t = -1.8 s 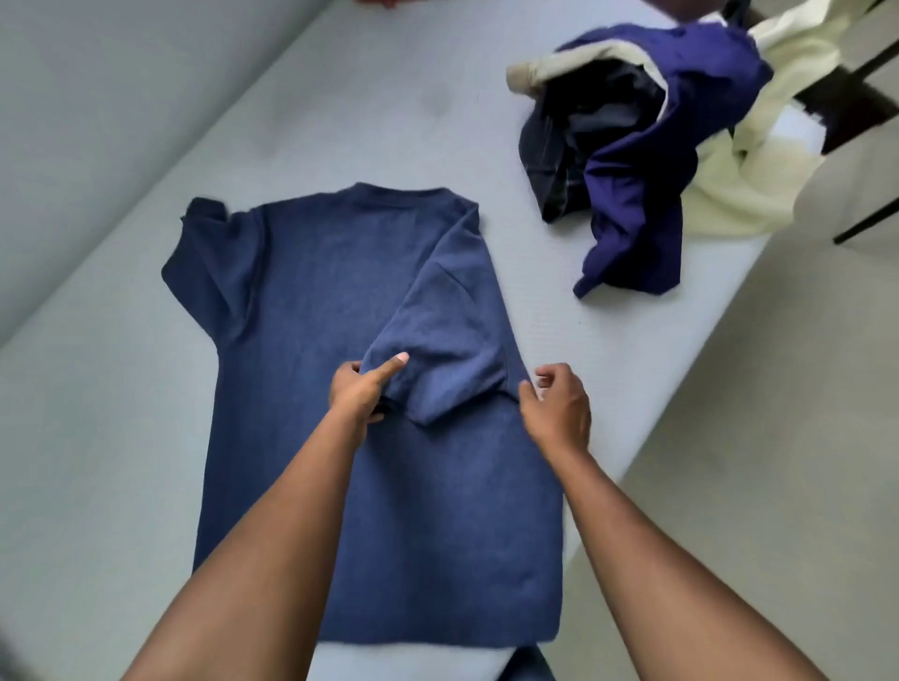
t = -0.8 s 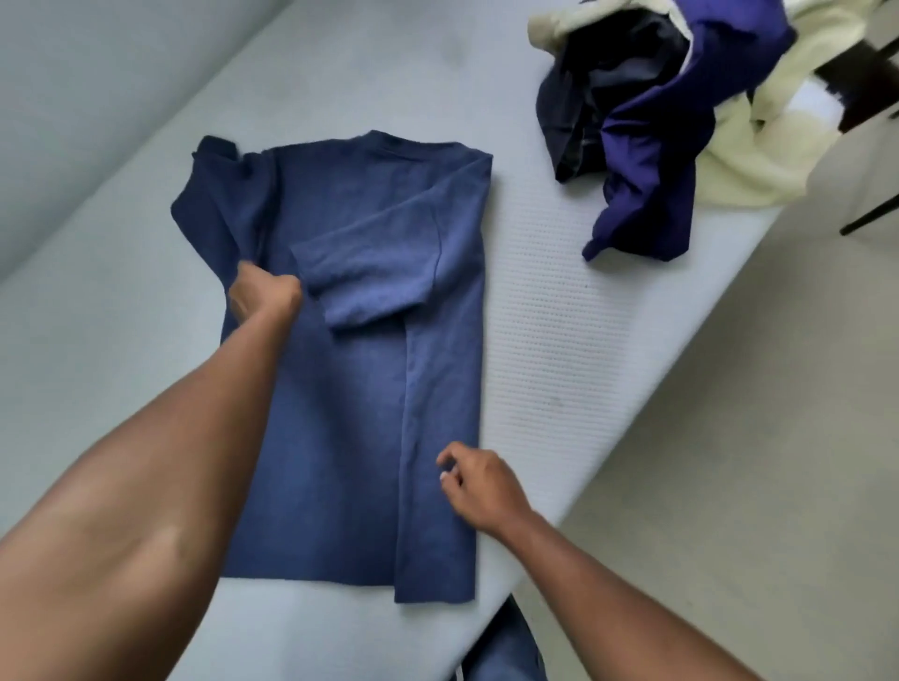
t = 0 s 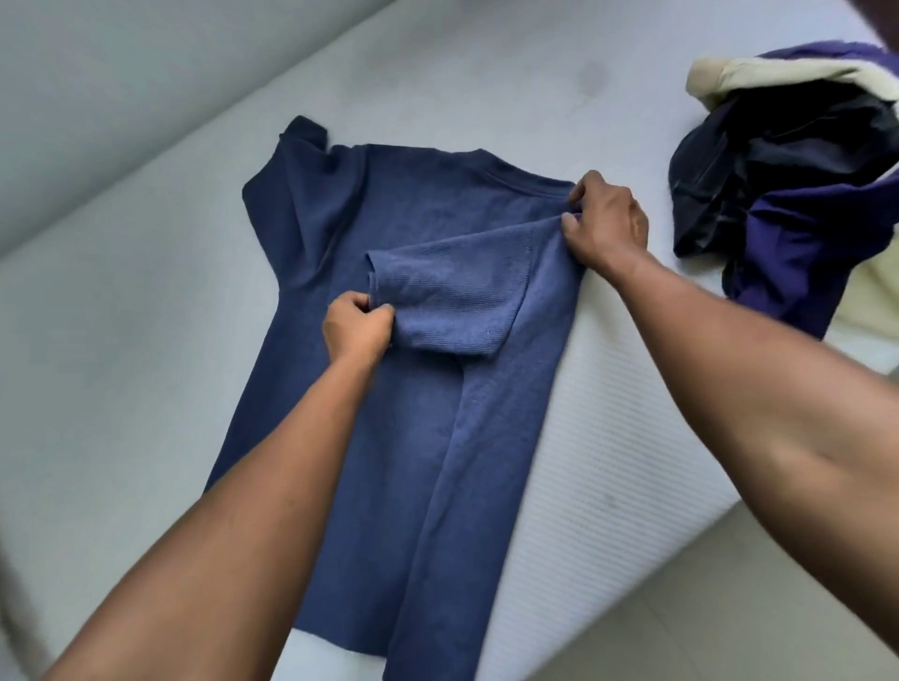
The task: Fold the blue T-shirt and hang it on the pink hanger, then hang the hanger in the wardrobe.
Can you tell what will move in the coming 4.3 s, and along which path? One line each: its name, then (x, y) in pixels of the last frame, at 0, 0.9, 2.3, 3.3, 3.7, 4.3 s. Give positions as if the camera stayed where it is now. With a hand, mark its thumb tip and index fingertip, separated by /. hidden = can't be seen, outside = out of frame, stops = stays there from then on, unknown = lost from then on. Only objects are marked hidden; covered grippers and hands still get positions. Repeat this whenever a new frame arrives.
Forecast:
blue T-shirt: (414, 386) (402, 377) (479, 381) (466, 399) (454, 398) (456, 398)
left hand: (387, 311)/(383, 318) (497, 394)/(515, 380) (297, 603)/(305, 564) (319, 602)/(311, 592) (329, 546)/(342, 539) (342, 518)/(347, 495)
right hand: (571, 215)/(577, 205) (532, 306)/(560, 295) (426, 237)/(438, 254) (535, 269)/(547, 269) (360, 311)/(391, 270) (505, 420)/(514, 398)

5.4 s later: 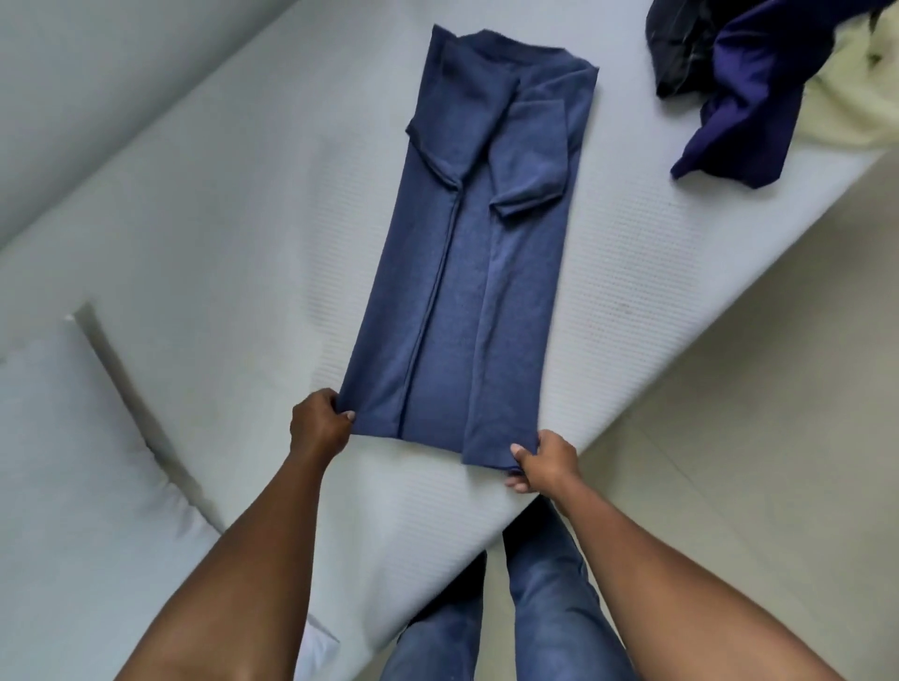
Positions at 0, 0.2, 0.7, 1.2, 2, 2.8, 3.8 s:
pink plastic hanger: outside outside outside outside outside (540, 20) (437, 433)
left hand: (344, 417)/(338, 414) (350, 417)/(338, 397) (528, 131)/(510, 118) outside (600, 35)/outside (522, 44)/(551, 34) (403, 482)/(422, 466)
right hand: (513, 453)/(523, 454) (524, 448)/(533, 444) (697, 159)/(693, 146) outside outside (633, 57)/(621, 59) (419, 371)/(428, 377)

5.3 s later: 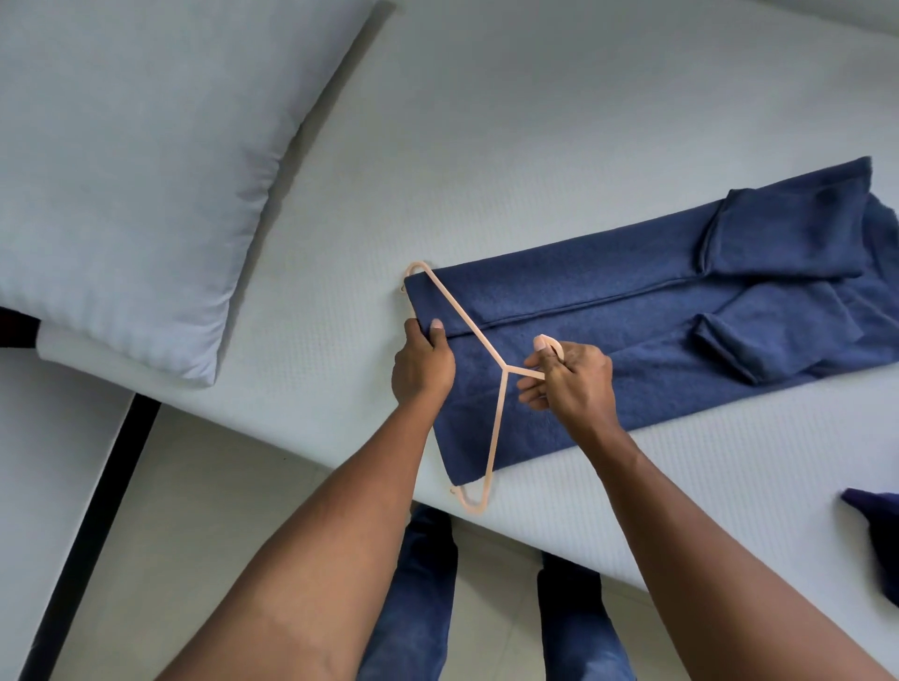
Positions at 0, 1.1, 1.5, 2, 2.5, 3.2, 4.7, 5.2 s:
blue T-shirt: (660, 320) (663, 309) (658, 310) (718, 294) (754, 293) (772, 273) (668, 294) (659, 300)
pink plastic hanger: (489, 374) (559, 359) (688, 323) (776, 367) (793, 417) (798, 321) (562, 340) (504, 332)
left hand: (432, 321)/(427, 331) (441, 312)/(446, 322) (524, 237)/(527, 252) (860, 121)/(846, 153) outside (851, 103)/(854, 119) (422, 295)/(426, 308) (469, 303)/(463, 316)
right hand: (542, 339)/(530, 369) (618, 319)/(602, 353) (771, 281)/(749, 325) (866, 268)/(837, 314) (891, 285)/(882, 315) (883, 293)/(864, 310) (636, 308)/(621, 310) (540, 296)/(540, 326)

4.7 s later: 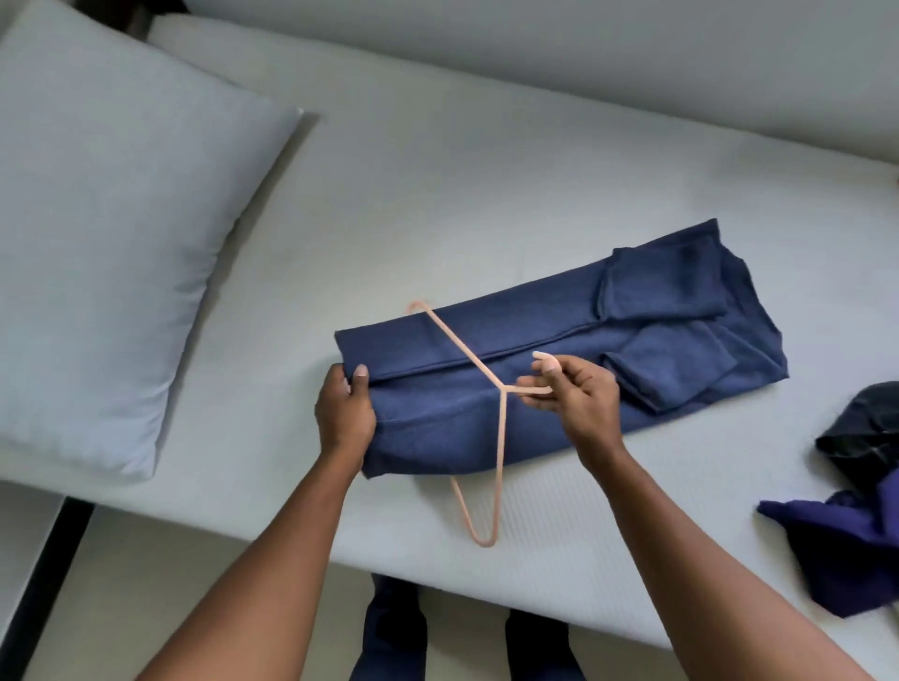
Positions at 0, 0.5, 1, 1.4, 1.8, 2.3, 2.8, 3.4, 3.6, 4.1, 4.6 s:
blue T-shirt: (569, 348) (553, 356) (556, 364) (544, 367) (538, 363) (566, 362) (601, 359) (585, 356) (584, 355) (589, 353) (599, 341)
pink plastic hanger: (489, 396) (430, 396) (430, 411) (355, 425) (479, 391) (474, 396) (461, 392) (401, 419) (401, 418) (422, 448) (423, 438)
left hand: (357, 367)/(362, 378) (402, 370)/(397, 382) (366, 382)/(368, 394) (270, 433)/(277, 424) (389, 387)/(375, 414) (428, 361)/(420, 356) (399, 352)/(446, 367) (331, 412)/(365, 432) (359, 428)/(361, 437) (483, 303)/(468, 275) (459, 289)/(451, 268)
right hand: (546, 362)/(534, 364) (456, 362)/(460, 388) (476, 375)/(467, 383) (422, 385)/(410, 384) (514, 347)/(516, 380) (501, 365)/(502, 395) (457, 394)/(458, 386) (529, 350)/(551, 385) (512, 421)/(547, 406) (539, 396)/(533, 402) (492, 335)/(513, 336)

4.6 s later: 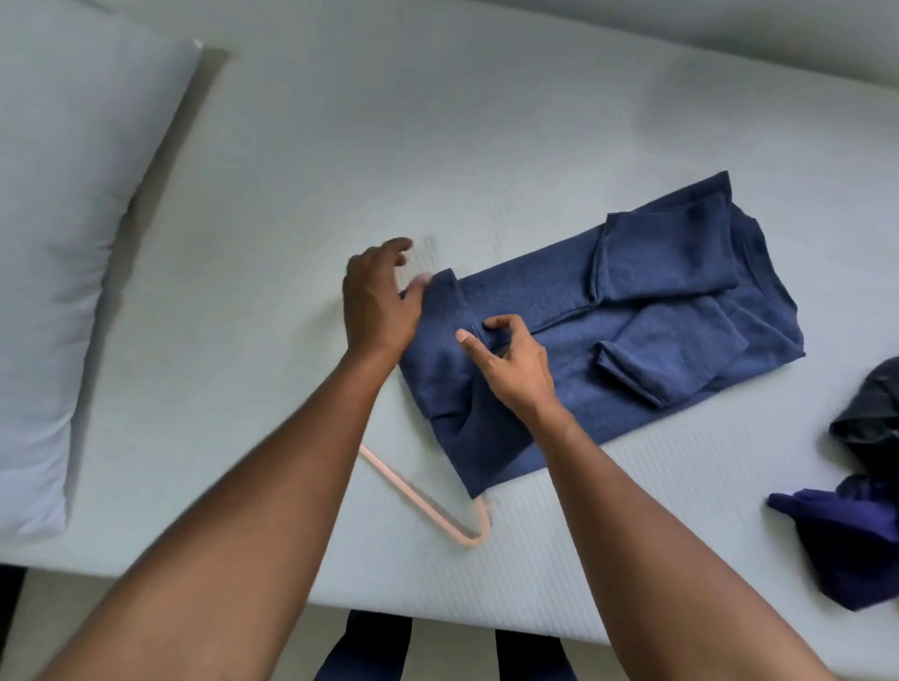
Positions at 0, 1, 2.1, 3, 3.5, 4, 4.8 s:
blue T-shirt: (590, 337) (595, 339) (654, 312) (643, 311) (684, 302) (685, 316) hidden
pink plastic hanger: (386, 463) (398, 410) (489, 362) (494, 380) (471, 372) (506, 374) hidden
left hand: (416, 277)/(405, 251) (371, 361)/(365, 361) (487, 309)/(476, 321) (509, 257)/(510, 243) (442, 367)/(439, 374) (391, 332)/(398, 342) unknown
right hand: (460, 333)/(485, 329) (554, 291)/(567, 320) (770, 222)/(764, 234) (797, 342)/(812, 325) (594, 406)/(590, 383) (517, 407)/(504, 402) unknown

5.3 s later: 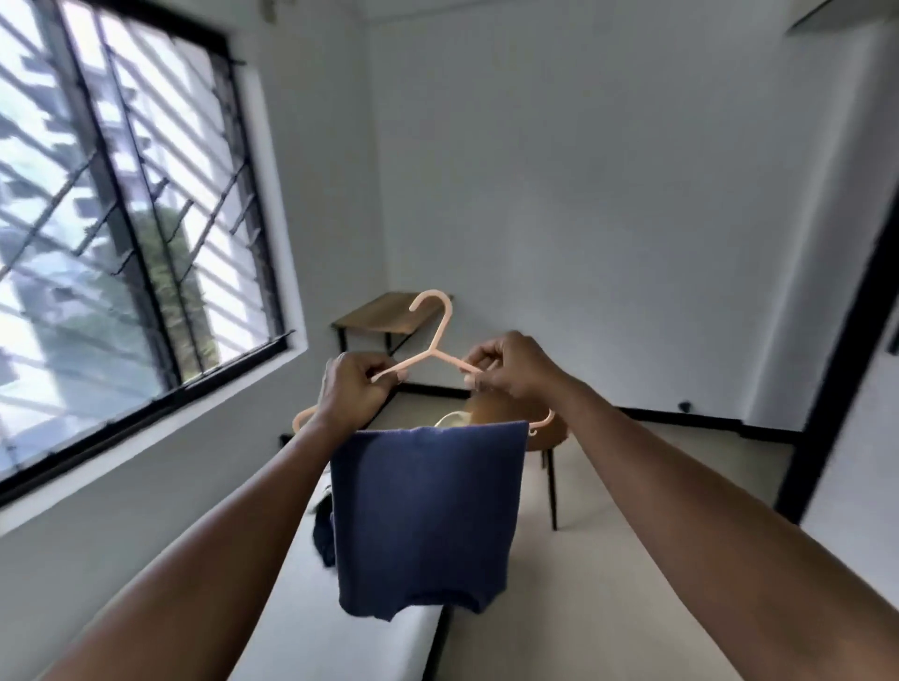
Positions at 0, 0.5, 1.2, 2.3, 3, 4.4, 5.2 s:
blue T-shirt: (424, 517) (641, 526) hidden hidden hidden hidden hidden
pink plastic hanger: (430, 368) (687, 315) hidden hidden hidden hidden hidden
left hand: (405, 373)/(395, 383) (637, 326)/(626, 337) unknown
right hand: (470, 383)/(467, 374) (811, 393)/(823, 385) unknown

